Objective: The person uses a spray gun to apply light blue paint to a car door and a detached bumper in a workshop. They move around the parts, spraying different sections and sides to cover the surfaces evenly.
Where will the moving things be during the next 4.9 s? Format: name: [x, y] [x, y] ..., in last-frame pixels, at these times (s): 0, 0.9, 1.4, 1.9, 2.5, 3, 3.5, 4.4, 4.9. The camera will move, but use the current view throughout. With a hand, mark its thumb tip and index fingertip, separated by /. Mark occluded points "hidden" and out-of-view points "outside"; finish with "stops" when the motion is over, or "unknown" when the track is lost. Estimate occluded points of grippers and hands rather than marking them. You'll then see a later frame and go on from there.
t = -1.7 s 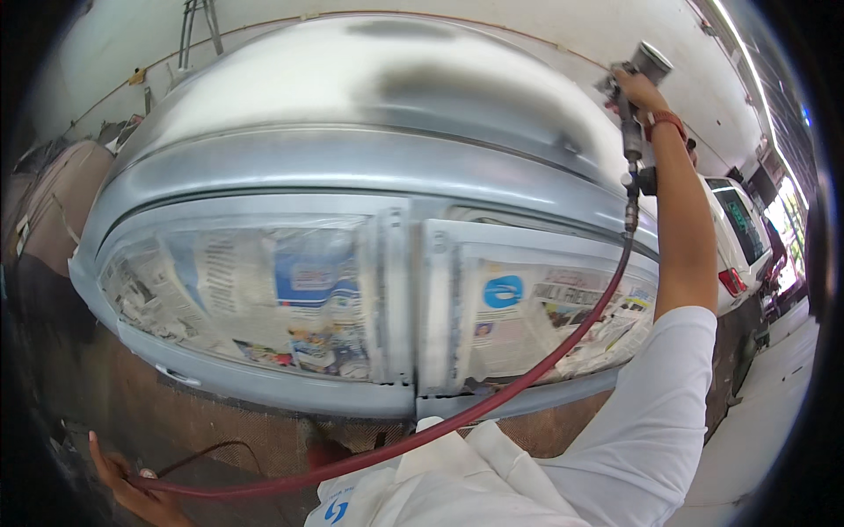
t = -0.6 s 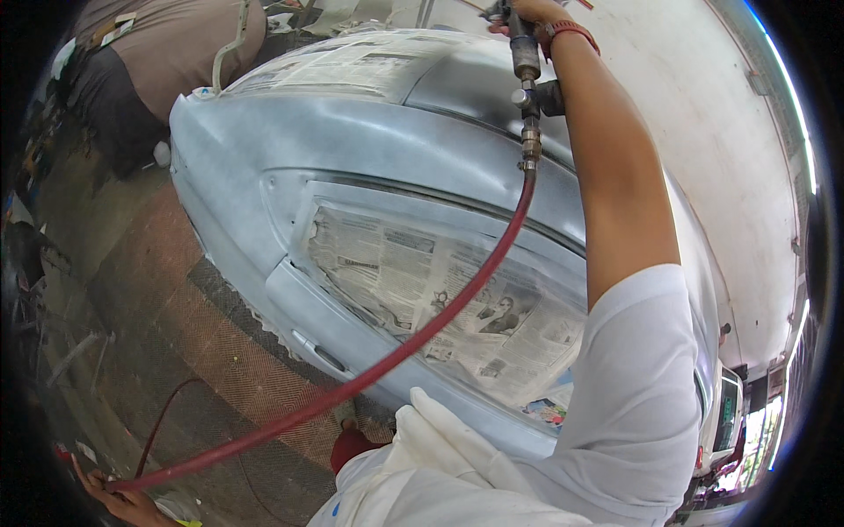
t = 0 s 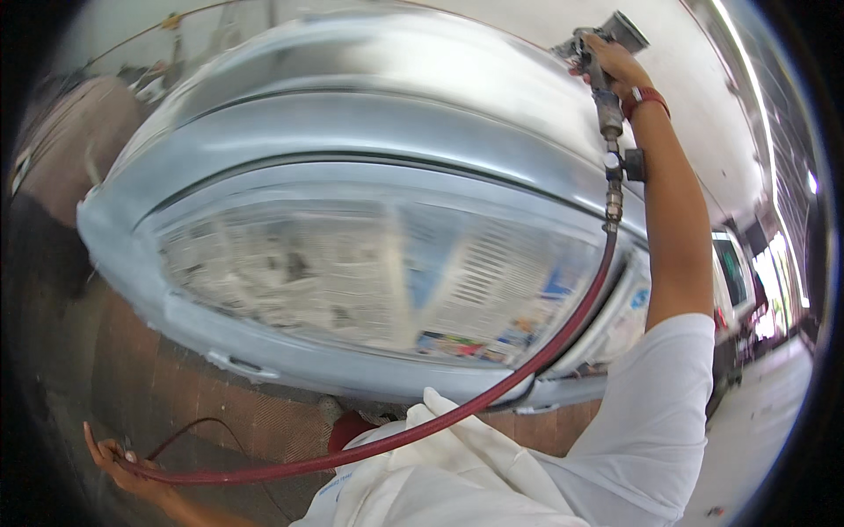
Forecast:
metal spray gun with paint cup: [593, 53] [722, 241] [714, 346] [601, 450] outside hidden outside outside outside
red air hose: [429, 428] [573, 405] [541, 494] outside outside outside outside outside outside
left hand: [113, 454]/[88, 430] [399, 467]/[381, 430] [332, 472]/[319, 455] [297, 465]/[302, 453] outside outside outside outside outside
right hand: [581, 32]/[576, 48] [725, 223]/[723, 227] [709, 334]/[700, 337] [598, 453]/[599, 446] outside unknown

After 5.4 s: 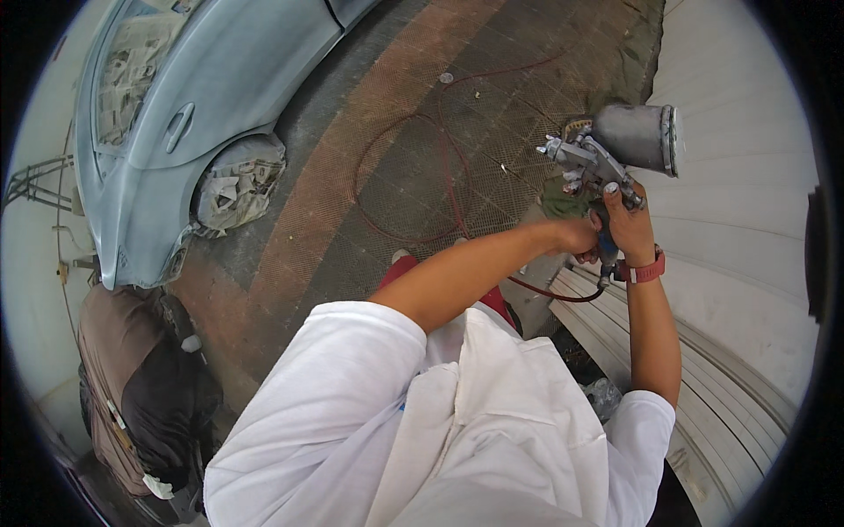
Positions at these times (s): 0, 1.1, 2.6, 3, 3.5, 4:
metal spray gun with paint cup: [603, 161] [582, 156] [327, 42] [171, 32] hidden hidden
red air hose: [521, 283] [526, 285] [294, 138] [172, 110] [50, 142] [38, 164]
left hand: [599, 240]/[599, 254] [590, 228]/[591, 244] [190, 220]/[177, 223] [65, 120]/[33, 138] unknown
right hand: [604, 185]/[599, 187] [578, 176]/[581, 172] [329, 44]/[337, 71] [171, 36]/[186, 55] unknown

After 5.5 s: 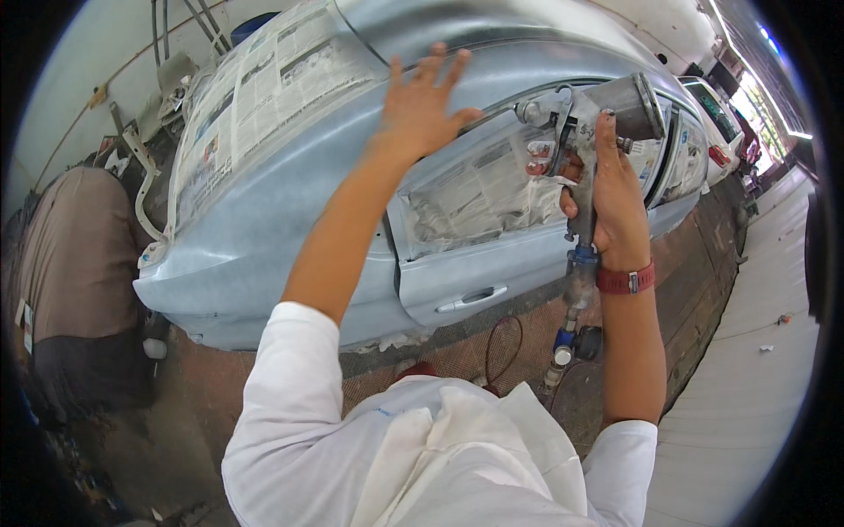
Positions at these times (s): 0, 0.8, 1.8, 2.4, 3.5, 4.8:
metal spray gun with paint cup: [584, 125] [579, 129] [600, 136] [606, 146] hidden outside
red air hose: [514, 336] [511, 344] [511, 344] [525, 352] [532, 365] [495, 264]
left hand: [478, 107]/[465, 50] [479, 116]/[473, 43] [540, 107]/[531, 47] [466, 79]/[429, 31] [472, 421]/[464, 420] [393, 474]/[387, 477]
right hand: [606, 112]/[559, 126] [608, 113]/[554, 133] [632, 126]/[576, 139] [639, 132]/[583, 150] unknown

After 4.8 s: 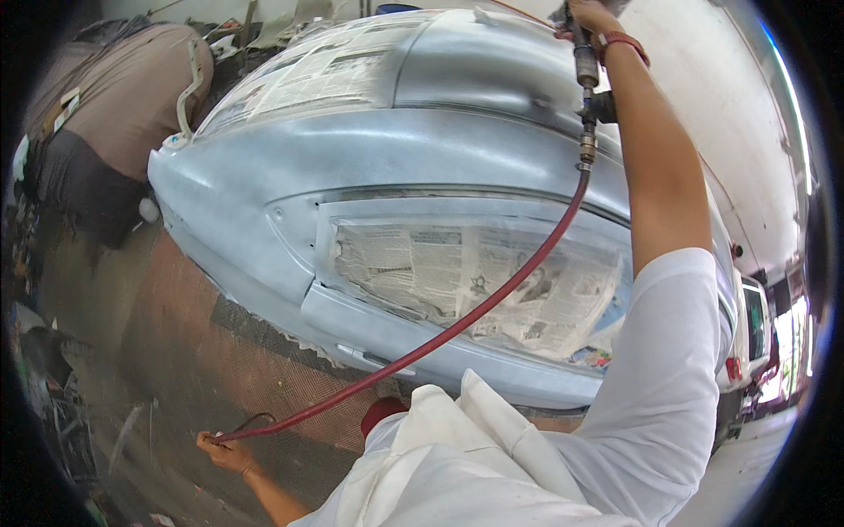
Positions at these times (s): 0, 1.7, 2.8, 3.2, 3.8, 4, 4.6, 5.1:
metal spray gun with paint cup: [578, 21] [762, 276] [667, 94] [515, 47] [713, 149] [750, 215] [763, 302] [759, 312]
red air hose: [429, 347] [609, 405] [479, 383] [425, 382] [502, 405] [543, 411] [607, 426] [599, 443]
left hand: [210, 435]/[205, 433] [471, 471]/[466, 459] [271, 486]/[264, 483] [260, 506]/[252, 504] [291, 452]/[283, 450] [339, 448]/[332, 447] [475, 454]/[472, 453] [463, 453]/[457, 449]
right hand: outside/[561, 15] [766, 260]/[757, 266] [667, 64]/[653, 75] outside [714, 127]/[704, 135] [752, 198]/[741, 203] [770, 289]/[760, 292] [762, 300]/[752, 307]

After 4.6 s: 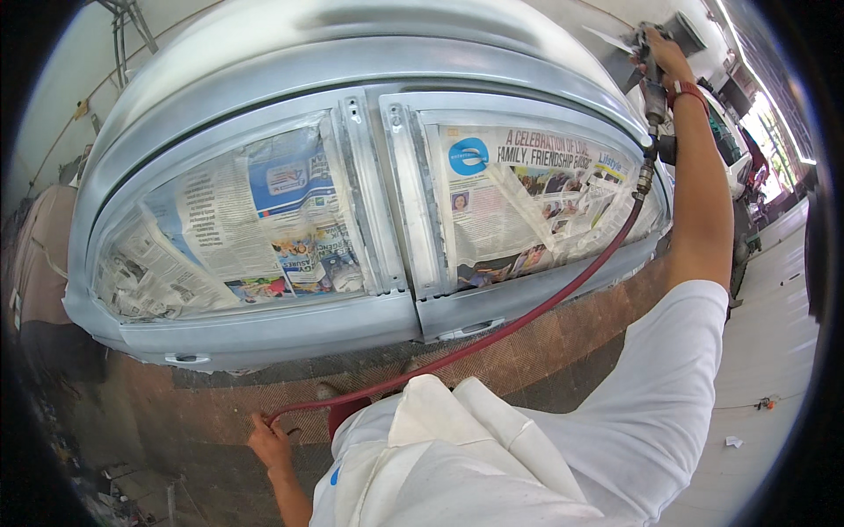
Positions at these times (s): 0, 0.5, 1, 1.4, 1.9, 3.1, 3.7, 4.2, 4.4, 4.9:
metal spray gun with paint cup: [651, 50] [649, 66] [191, 9] [83, 141] [62, 162] [683, 99] outside [59, 167] [50, 213] [61, 163]
red air hose: [488, 340] [481, 368] [334, 382] [257, 377] [301, 404] [475, 344] [426, 410] [274, 412] [262, 412] [303, 448]
left hand: [272, 420]/[264, 419] [270, 421]/[260, 418] [205, 446]/[202, 447] [196, 474]/[199, 478] [202, 462]/[203, 465] [277, 429]/[269, 429] [241, 443]/[236, 443] [203, 491]/[201, 492] [208, 500]/[208, 503] [195, 466]/[194, 468]
right hand: [644, 23]/[634, 40] [638, 43]/[633, 67] outside/[173, 11] [54, 129]/[62, 139] [45, 153]/[54, 162] [680, 76]/[667, 89] outside/[461, 8] [42, 163]/[55, 169] [28, 209]/[41, 214] [50, 171]/[75, 158]

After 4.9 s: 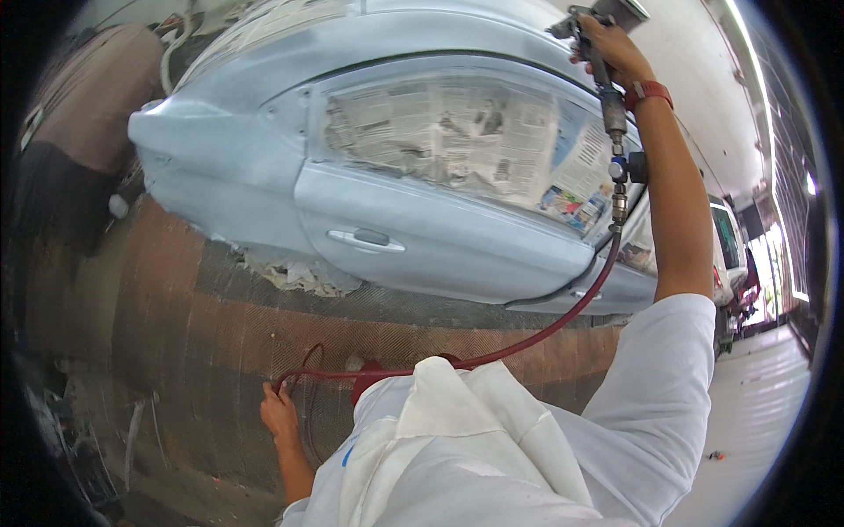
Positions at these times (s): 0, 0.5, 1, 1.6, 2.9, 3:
metal spray gun with paint cup: [588, 29] [711, 163] [724, 223] [708, 256] [294, 92] [251, 105]
red air hose: [475, 361] [544, 350] [587, 350] [571, 328] [318, 397] [286, 400]
left hand: [280, 385]/[271, 389] [371, 344]/[353, 343] [474, 343]/[459, 343] [477, 349]/[463, 352] [183, 463]/[174, 464] [147, 441]/[136, 437]
right hand: [576, 14]/[572, 29] [711, 152]/[701, 156] [726, 215]/[718, 219] [712, 245]/[703, 251] [277, 95]/[292, 112] [237, 104]/[250, 113]

